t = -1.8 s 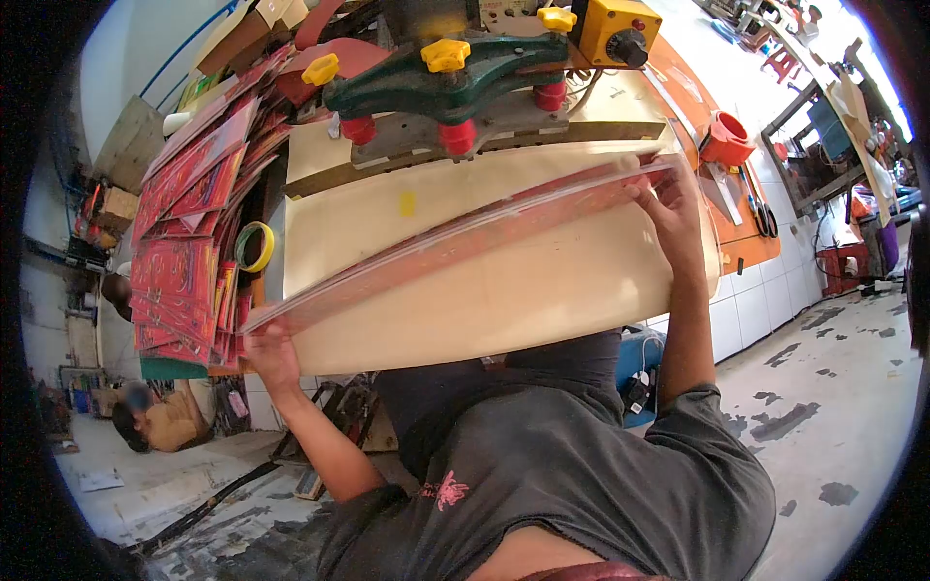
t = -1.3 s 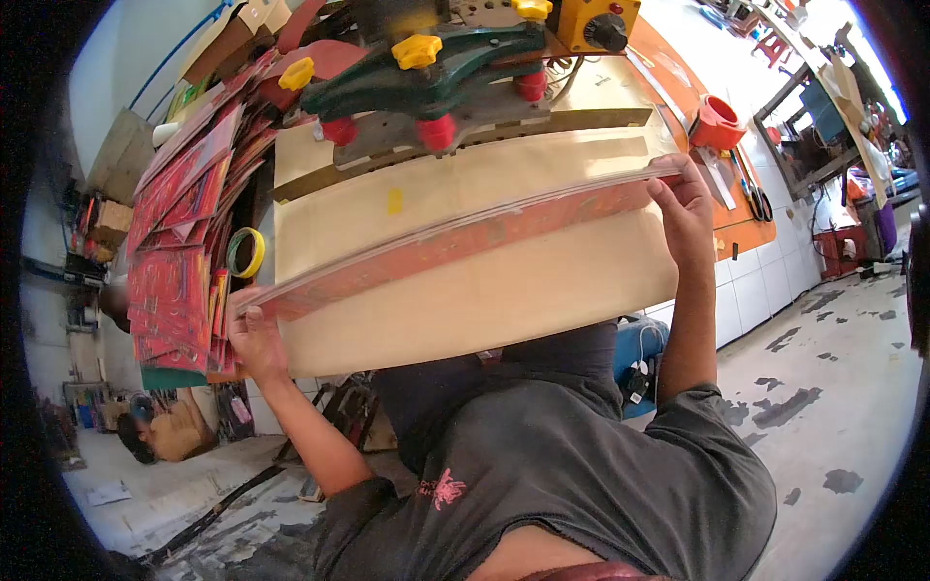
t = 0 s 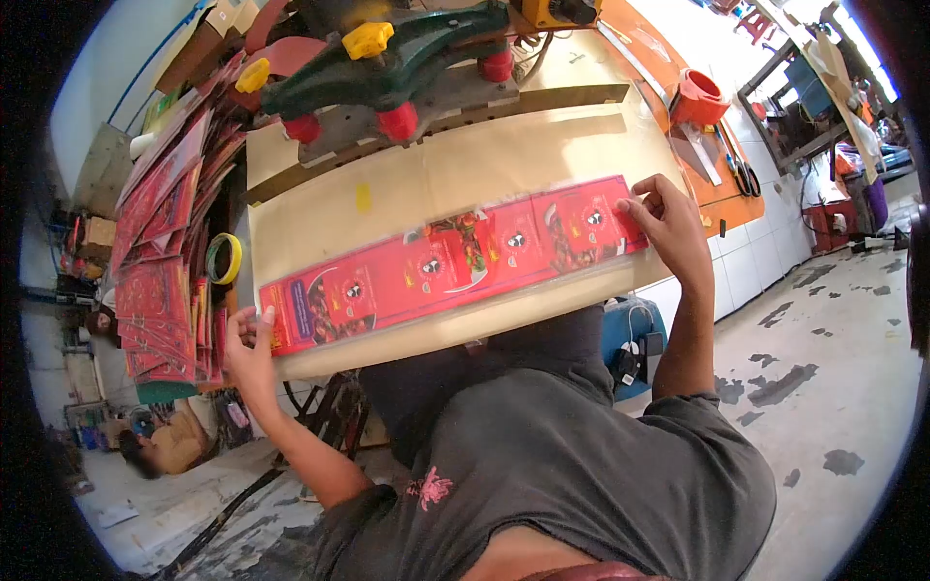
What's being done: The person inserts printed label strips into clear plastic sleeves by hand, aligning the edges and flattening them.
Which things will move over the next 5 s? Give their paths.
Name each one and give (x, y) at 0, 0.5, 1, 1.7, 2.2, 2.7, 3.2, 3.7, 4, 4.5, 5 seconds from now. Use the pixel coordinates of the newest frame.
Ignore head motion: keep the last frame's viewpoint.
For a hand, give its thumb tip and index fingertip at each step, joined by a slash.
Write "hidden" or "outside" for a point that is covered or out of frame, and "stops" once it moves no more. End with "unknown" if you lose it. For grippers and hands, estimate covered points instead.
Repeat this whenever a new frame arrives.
red label strip in clear sleeve: (453, 263) (470, 258) (437, 262) (477, 242) (444, 208) (434, 201) (435, 206) (452, 203) (448, 206) (417, 203) (417, 205)
left hand: (267, 311)/(252, 312) (275, 310)/(260, 311) (243, 322)/(239, 315) (245, 322)/(234, 299) (231, 319)/(228, 301) (240, 319)/(242, 310) (251, 328)/(250, 325) (250, 329)/(248, 316) (250, 331)/(248, 314) (248, 321)/(257, 324) (245, 325)/(250, 323)
right hand: (626, 203)/(640, 198) (631, 189)/(645, 188) (653, 181)/(646, 177) (659, 169)/(649, 164) (672, 171)/(659, 153) (670, 173)/(658, 152) (673, 181)/(667, 155) (681, 186)/(673, 158) (685, 185)/(672, 160) (692, 186)/(686, 160) (691, 187)/(683, 163)

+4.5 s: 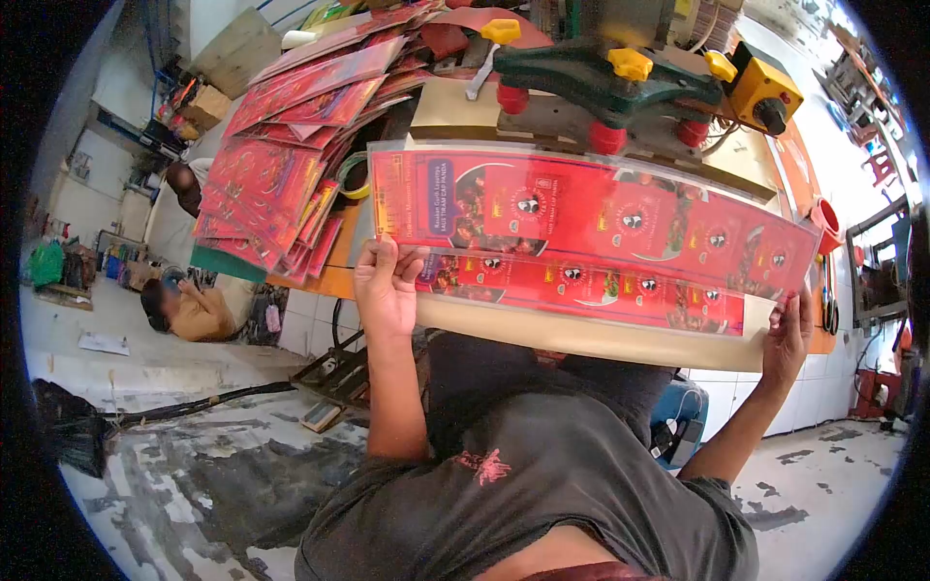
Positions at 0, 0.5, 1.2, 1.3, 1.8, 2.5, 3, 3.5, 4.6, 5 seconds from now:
red label strip in clear sleeve: (596, 215) (597, 216) (624, 245) (621, 248) (621, 233) (619, 197) (588, 194) (577, 192) (605, 196) (581, 193)
left hand: (380, 241)/(387, 248) (377, 243)/(381, 244) (372, 244)/(374, 226) (369, 239)/(372, 224) (414, 204)/(409, 179) (429, 174)/(424, 164) stops
right hand: (794, 302)/(797, 278) (793, 302)/(794, 279) (794, 301)/(788, 294) (791, 297)/(785, 297) (761, 264)/(760, 256) (751, 229)/(747, 220) stops

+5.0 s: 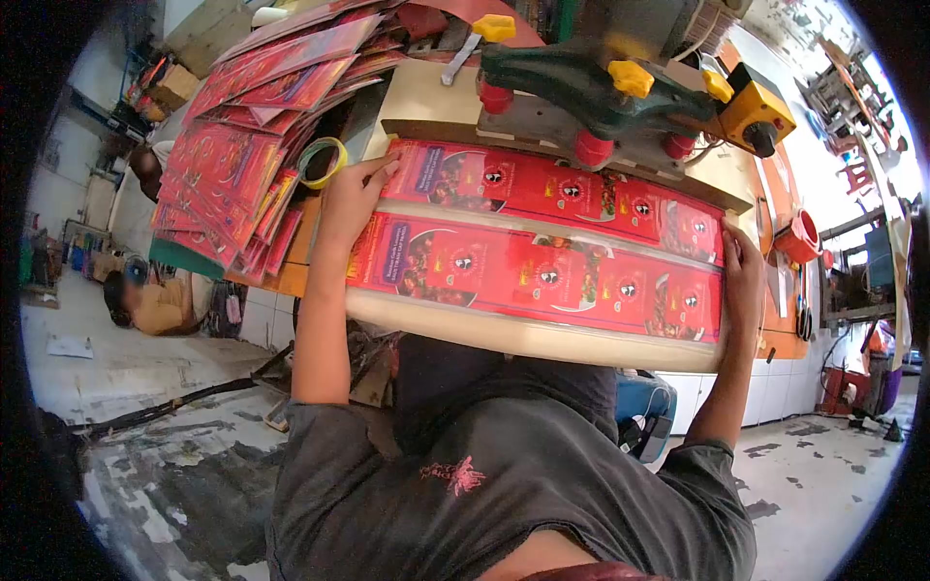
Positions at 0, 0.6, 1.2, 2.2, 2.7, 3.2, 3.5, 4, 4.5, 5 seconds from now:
red label strip in clear sleeve: (559, 192) (580, 196) (572, 196) (586, 196) stops
right hand: (730, 235)/(728, 224) (732, 239)/(732, 228) (728, 256)/(726, 243) (734, 256)/(731, 244) (734, 254)/(733, 241) (734, 255)/(731, 241) (734, 254)/(732, 240) (735, 256)/(732, 242) (732, 242)/(733, 230) (728, 238)/(732, 229)

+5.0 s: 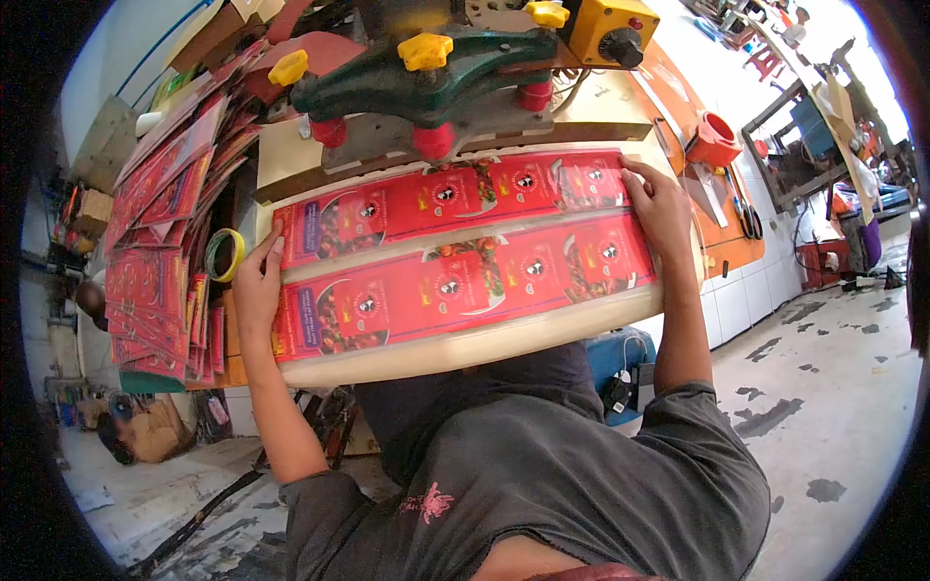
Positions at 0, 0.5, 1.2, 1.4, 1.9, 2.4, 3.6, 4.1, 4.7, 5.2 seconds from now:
red label strip in clear sleeve: (450, 198) (451, 199) (463, 268) (465, 323) (446, 365) (453, 366) (649, 291) (562, 275) (452, 247) (314, 322)
left hand: (279, 240)/(276, 226) (275, 240)/(272, 224) (236, 344)/(225, 321) (206, 348)/(199, 333) (459, 270)/(466, 244) (452, 267)/(453, 255) (166, 408)/(168, 407) (203, 368)/(188, 350) (385, 364)/(369, 327) (206, 365)/(200, 329)
right hand: (628, 173)/(630, 162) (638, 168)/(635, 155) (666, 225)/(642, 217) (626, 255)/(602, 246) (527, 310)/(514, 308) (515, 316)/(506, 317) (803, 248)/(795, 232) (758, 201)/(740, 178) (648, 237)/(623, 214) (604, 322)/(539, 262)

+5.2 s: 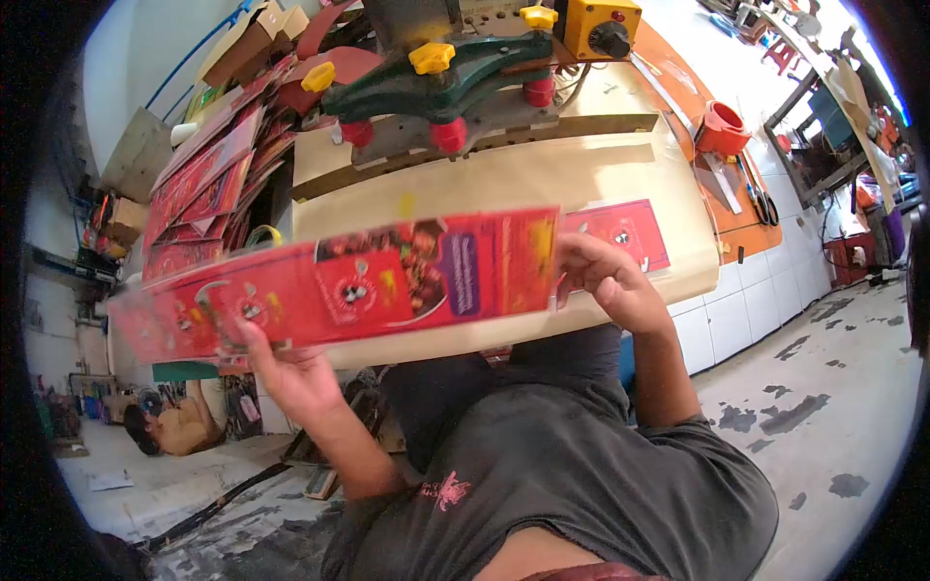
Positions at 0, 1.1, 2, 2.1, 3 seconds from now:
red label strip in clear sleeve: (341, 288) (476, 284) (492, 234) (487, 228) (481, 192)
left hand: (242, 332)/(238, 303) (284, 272)/(296, 262) (296, 257)/(283, 229) (300, 254)/(286, 228) (314, 216)/(290, 241)
right hand: (601, 287)/(544, 239) (707, 211)/(684, 194) (684, 179)/(669, 174) (670, 192)/(656, 180) (637, 156)/(639, 150)

